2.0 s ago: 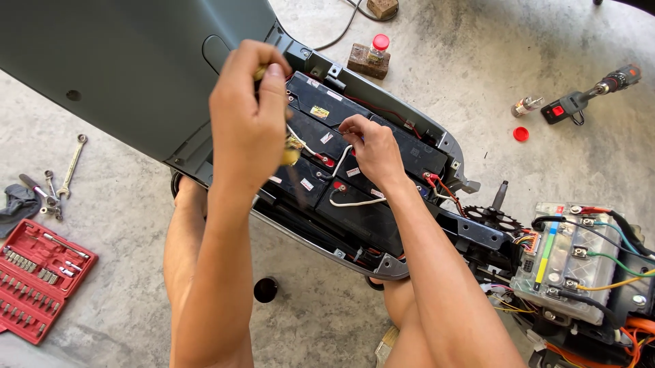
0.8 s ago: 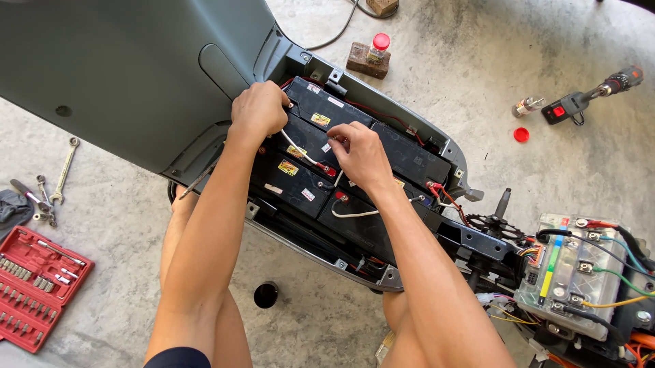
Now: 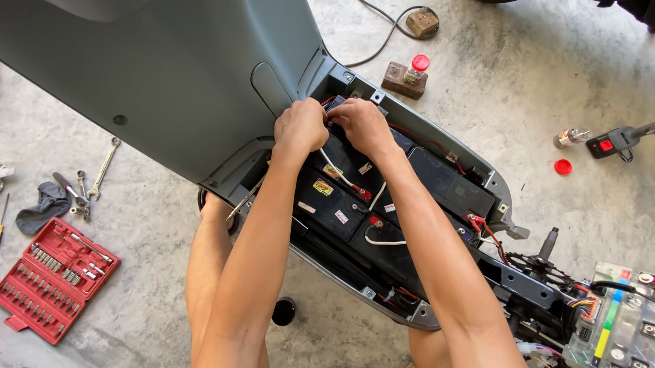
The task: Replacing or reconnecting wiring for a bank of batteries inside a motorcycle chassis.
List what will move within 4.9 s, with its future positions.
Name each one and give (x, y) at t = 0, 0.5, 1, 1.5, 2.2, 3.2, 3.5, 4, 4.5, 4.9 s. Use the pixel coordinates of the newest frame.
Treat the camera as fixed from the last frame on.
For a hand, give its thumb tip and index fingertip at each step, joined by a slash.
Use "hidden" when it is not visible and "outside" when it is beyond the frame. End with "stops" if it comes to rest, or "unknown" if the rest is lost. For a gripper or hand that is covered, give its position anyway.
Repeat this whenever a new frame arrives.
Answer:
yellow and black handled screwdriver: (247, 197) (248, 196) (249, 196) (249, 197) (250, 200) (248, 204) (244, 215) (272, 161) (321, 68) (328, 75)
left hand: (318, 131)/(325, 122) (316, 125)/(318, 114) (316, 126)/(318, 114) (319, 127)/(318, 115) (318, 128)/(318, 115) (317, 127)/(319, 117) (320, 132)/(320, 119) (325, 107)/(327, 101) (356, 35)/(342, 33) (359, 47)/(346, 46)
right hand: (334, 120)/(328, 115) (337, 122)/(329, 122) (338, 122)/(330, 123) (331, 125)/(335, 119) (339, 123)/(334, 123) (335, 131)/(330, 119) (327, 140)/(328, 116) (323, 141)/(326, 117) stops

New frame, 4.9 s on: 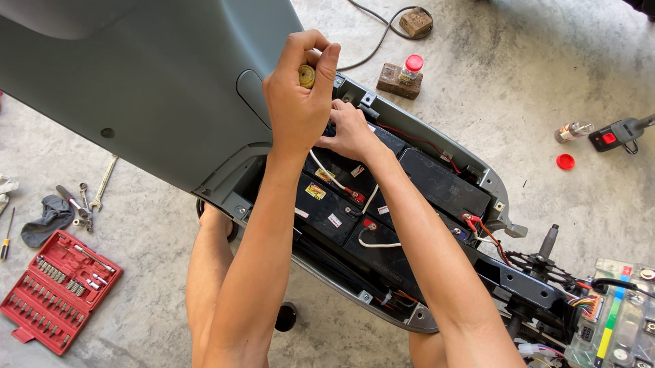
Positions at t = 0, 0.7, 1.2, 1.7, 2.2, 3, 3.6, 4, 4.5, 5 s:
yellow and black handled screwdriver: (306, 77) (313, 89) (324, 102) (318, 100) (312, 99) (313, 91) (314, 96) (318, 89) (314, 94) (327, 53)
left hand: (335, 47)/(323, 47) (309, 84)/(314, 72) (328, 86)/(327, 81) (340, 75)/(313, 67) (341, 67)/(311, 56) (339, 78)/(319, 64) (344, 54)/(309, 64) (345, 68)/(318, 54) (337, 75)/(312, 62) (361, 54)/(331, 52)
right hand: (312, 143)/(314, 113) (309, 146)/(312, 127) stops

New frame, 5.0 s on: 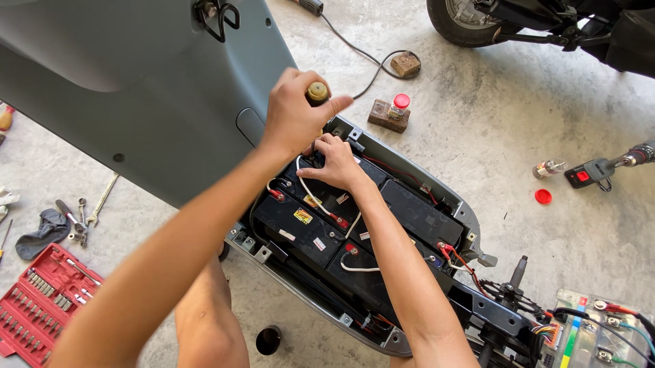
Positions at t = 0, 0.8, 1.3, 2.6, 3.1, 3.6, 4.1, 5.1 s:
yellow and black handled screwdriver: (317, 96) (307, 95) (302, 98) (289, 202) (305, 199) (285, 188) (281, 189) (337, 187)
left hand: (347, 98)/(321, 95) (332, 89)/(330, 104) (328, 86)/(324, 103) (280, 157)/(282, 177) (298, 160)/(300, 177) (273, 153)/(279, 165) (261, 149)/(266, 164) (364, 175)/(357, 186)
right hand: (300, 176)/(308, 154) (300, 178)/(309, 158) (299, 182)/(308, 153) (337, 208)/(329, 204) (337, 210)/(330, 205) (337, 210)/(329, 205) (333, 206)/(313, 189) (335, 199)/(331, 185)

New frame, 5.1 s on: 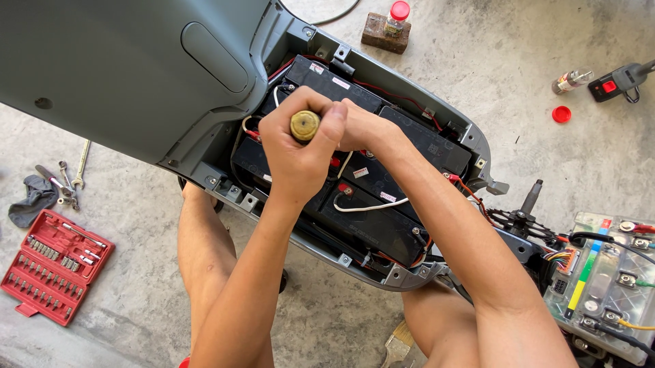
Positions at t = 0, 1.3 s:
yellow and black handled screwdriver: (305, 126) (327, 109)
left hand: (336, 108)/(330, 123) (360, 97)/(350, 113)

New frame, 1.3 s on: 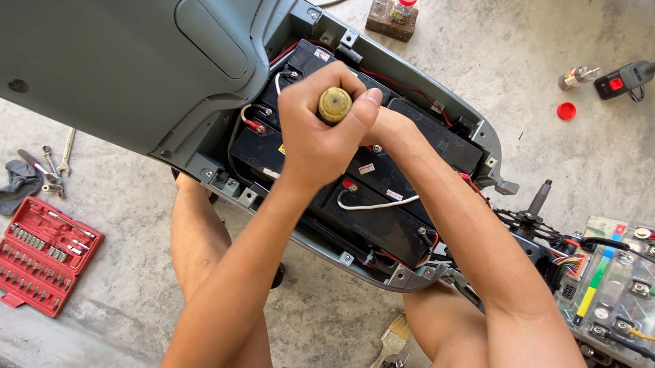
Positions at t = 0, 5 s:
yellow and black handled screwdriver: (335, 104) (317, 315)
left hand: (371, 91)/(359, 109) (349, 338)/(346, 324)
right hand: (323, 138)/(310, 122) (406, 249)/(400, 222)

